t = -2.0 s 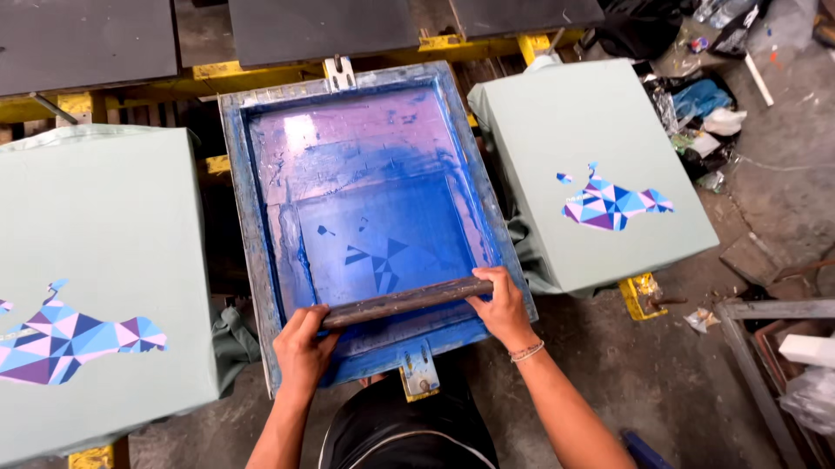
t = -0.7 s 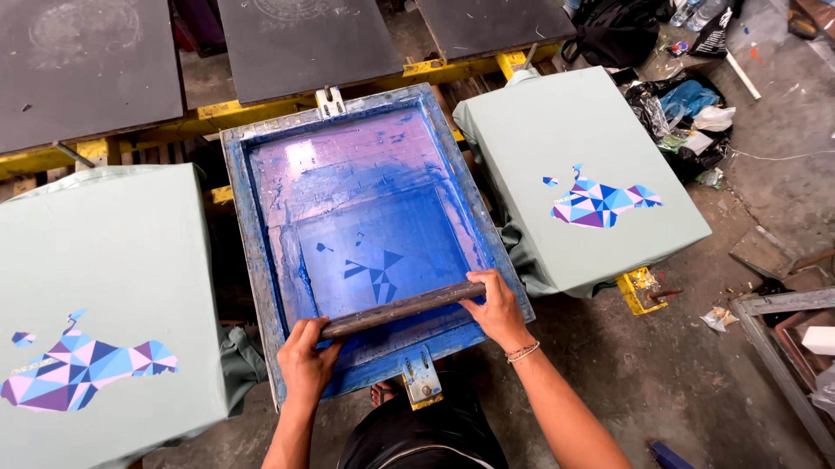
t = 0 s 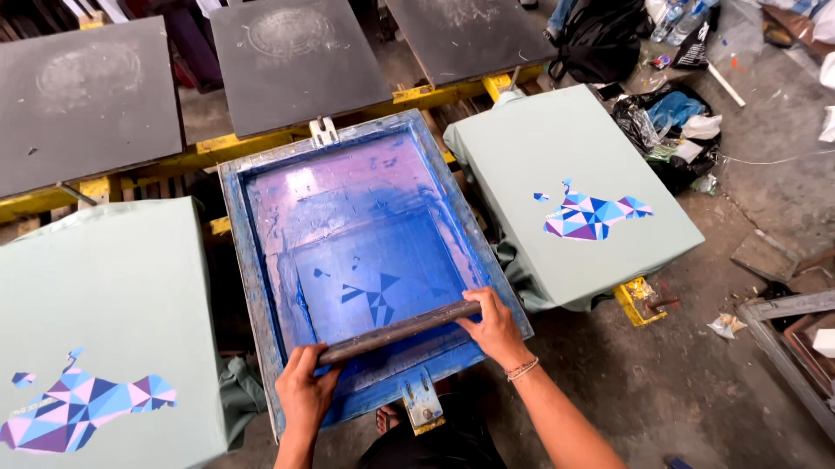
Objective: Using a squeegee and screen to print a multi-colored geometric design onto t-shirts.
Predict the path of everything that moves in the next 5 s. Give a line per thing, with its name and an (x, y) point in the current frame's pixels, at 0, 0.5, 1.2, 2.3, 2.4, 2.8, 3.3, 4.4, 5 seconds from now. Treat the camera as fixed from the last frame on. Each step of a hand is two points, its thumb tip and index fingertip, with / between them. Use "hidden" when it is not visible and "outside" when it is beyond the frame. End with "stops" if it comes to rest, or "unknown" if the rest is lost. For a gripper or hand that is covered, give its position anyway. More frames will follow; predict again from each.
blue-inked screen printing frame: (368, 263) (368, 263) (373, 276) (361, 273) (359, 270) (360, 282) (318, 284) (298, 286) (288, 290)
wooden squeegee: (395, 332) (394, 334) (406, 336) (426, 366) (422, 364) (413, 368) (384, 377) (342, 375) (335, 370)
left hand: (341, 359)/(326, 347) (343, 360)/(325, 349) (443, 420)/(432, 451) (237, 407)/(250, 414) (249, 400)/(248, 407) (240, 393)/(258, 418) (211, 422)/(228, 437) (196, 455)/(214, 427) (356, 431)/(362, 435)
right hand: (457, 321)/(469, 300) (456, 322)/(469, 301) (394, 346)/(361, 344) (492, 355)/(486, 325) (489, 348)/(482, 321) (491, 344)/(491, 318) (458, 347)/(459, 319) (415, 348)/(422, 326) (412, 343)/(418, 323)

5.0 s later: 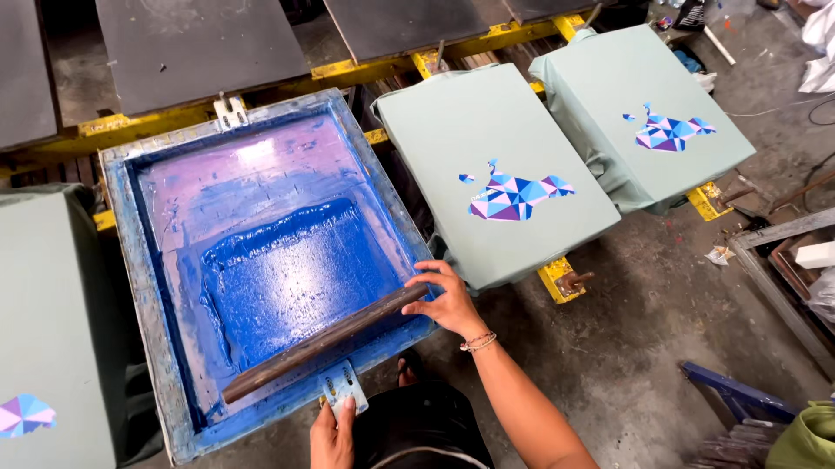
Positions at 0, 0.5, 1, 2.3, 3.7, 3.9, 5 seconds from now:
blue-inked screen printing frame: (267, 263) (261, 260) (275, 236) (279, 245) (311, 259) (289, 274) (282, 257)
wooden squeegee: (326, 341) (318, 343) (326, 286) (336, 329) (363, 371) (340, 394) (310, 336)
left hand: (348, 402)/(353, 407) (337, 406)/(338, 389) (258, 331)/(243, 312) (322, 417)/(294, 429) (145, 426)/(168, 427) (95, 466)/outside (142, 392)/(96, 378)
right hand: (403, 309)/(408, 289) (396, 314)/(403, 291) (379, 282)/(395, 245) (381, 320)/(379, 310) (429, 355)/(429, 329) (402, 373)/(406, 344) (371, 312)/(386, 285)

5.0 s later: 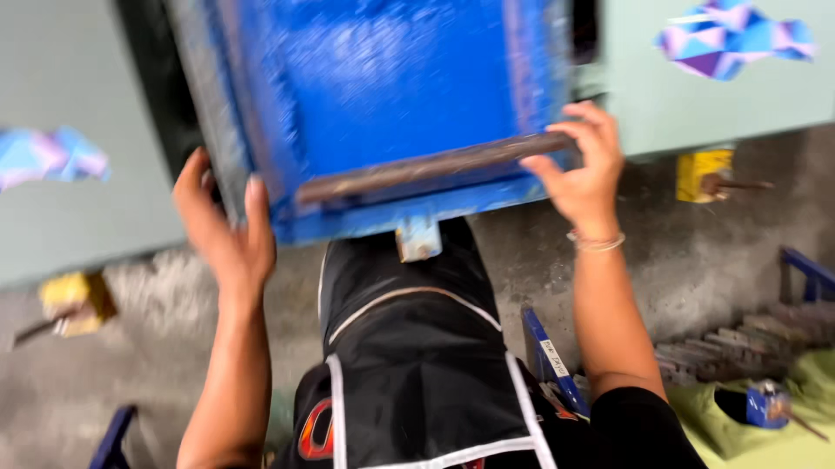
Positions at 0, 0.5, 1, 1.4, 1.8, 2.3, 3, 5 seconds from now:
blue-inked screen printing frame: (385, 46) (369, 45) (369, 45) (369, 45) (358, 47) (349, 57) (399, 37) (399, 37)
wooden squeegee: (437, 167) outside outside (360, 145) (342, 167) (306, 92) (511, 238) (600, 229)
left hand: (267, 185)/(218, 157) (233, 23)/(198, 14) unknown
right hand: (520, 159)/(546, 129) outside outside (431, 123)/(456, 124) (345, 171)/(304, 161) (321, 120)/(259, 104) (612, 240)/(626, 207) (702, 220)/(727, 186)

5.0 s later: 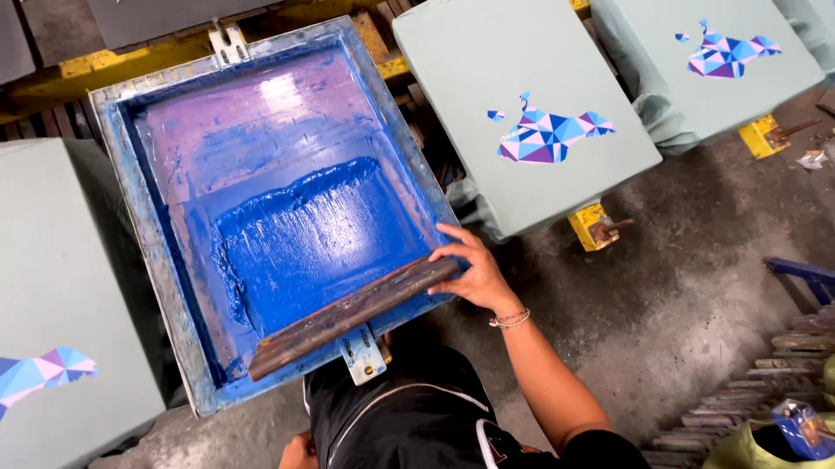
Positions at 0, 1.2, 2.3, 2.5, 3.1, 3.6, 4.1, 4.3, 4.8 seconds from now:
blue-inked screen printing frame: (280, 208) (280, 208) (311, 200) (306, 197) (303, 192) (273, 207) (257, 201) (258, 205) (250, 201)
wooden squeegee: (355, 315) (335, 321) (349, 324) (349, 315) (364, 295) (335, 306) (324, 302) (323, 301) (307, 298)
left hand: (324, 450)/(322, 446) (296, 445)/(302, 436) (148, 390)/(167, 388) (155, 381)/(176, 398) (187, 353)/(204, 358) (166, 351)/(177, 361) (159, 345)/(163, 355) (162, 346)/(169, 355) (150, 339)/(156, 350)
right hand: (427, 289)/(431, 263) (407, 296)/(411, 270) (405, 315)/(410, 283) (404, 301)/(410, 268) (421, 273)/(429, 245) (398, 284)/(407, 252) (389, 281)/(397, 249) (390, 281)/(397, 251) (372, 276)/(381, 247)

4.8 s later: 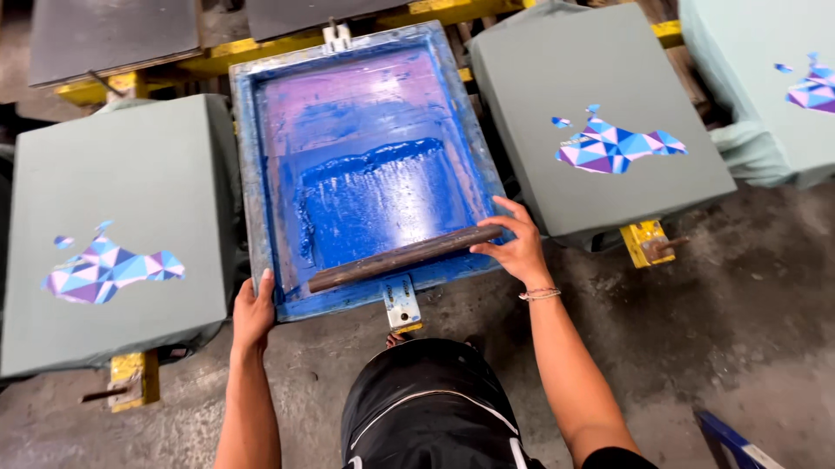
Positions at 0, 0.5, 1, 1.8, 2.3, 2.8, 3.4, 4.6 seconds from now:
wooden squeegee: (406, 258) (404, 261) (398, 256) (412, 269) (425, 276) (407, 274) (439, 269) (405, 154)
left hand: (269, 271)/(269, 283) (288, 320)/(290, 330) (402, 307)/(395, 320) (392, 331)/(387, 327) (370, 304)/(360, 286) (353, 294)/(340, 279) (384, 294)/(372, 279) unknown
right hand: (468, 248)/(481, 222) (473, 246)/(480, 228) (469, 240)/(477, 222) (481, 257)/(488, 235) (542, 272)/(571, 228) (551, 262)/(594, 230) (557, 249)/(572, 218) (448, 165)/(476, 137)

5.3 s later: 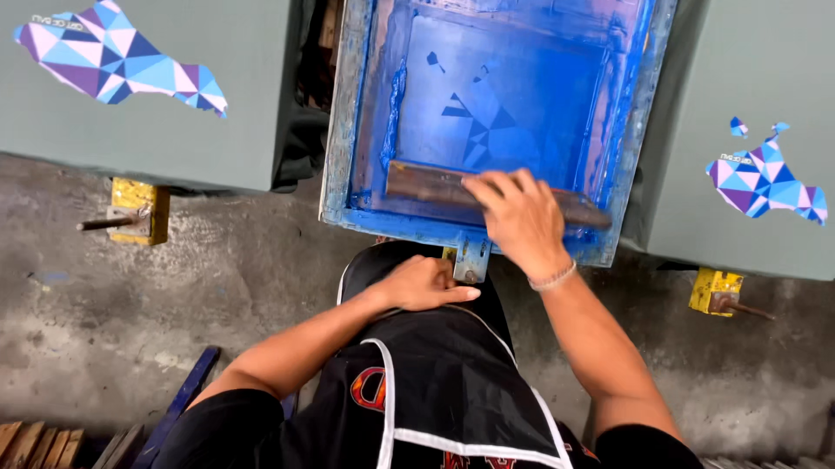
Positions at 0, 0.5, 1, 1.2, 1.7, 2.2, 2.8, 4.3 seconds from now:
blue-inked screen printing frame: (502, 94) (492, 82) stops
wooden squeegee: (498, 195) (522, 74) (492, 207) (484, 201) (491, 199) (500, 195) (499, 196) (508, 194)
left hand: (475, 286)/(445, 286) (487, 291)/(458, 312) (423, 241)/(430, 209) (404, 204)/(410, 182) (408, 196)/(411, 176) (412, 195)/(417, 175) stops
right hand: (491, 200)/(479, 183) (516, 100)/(495, 79) (491, 218)/(506, 182) (710, 284)/(714, 203) (756, 311)/(737, 232) (478, 296)/(501, 283) (640, 286)/(598, 274) (557, 275)/(598, 253)

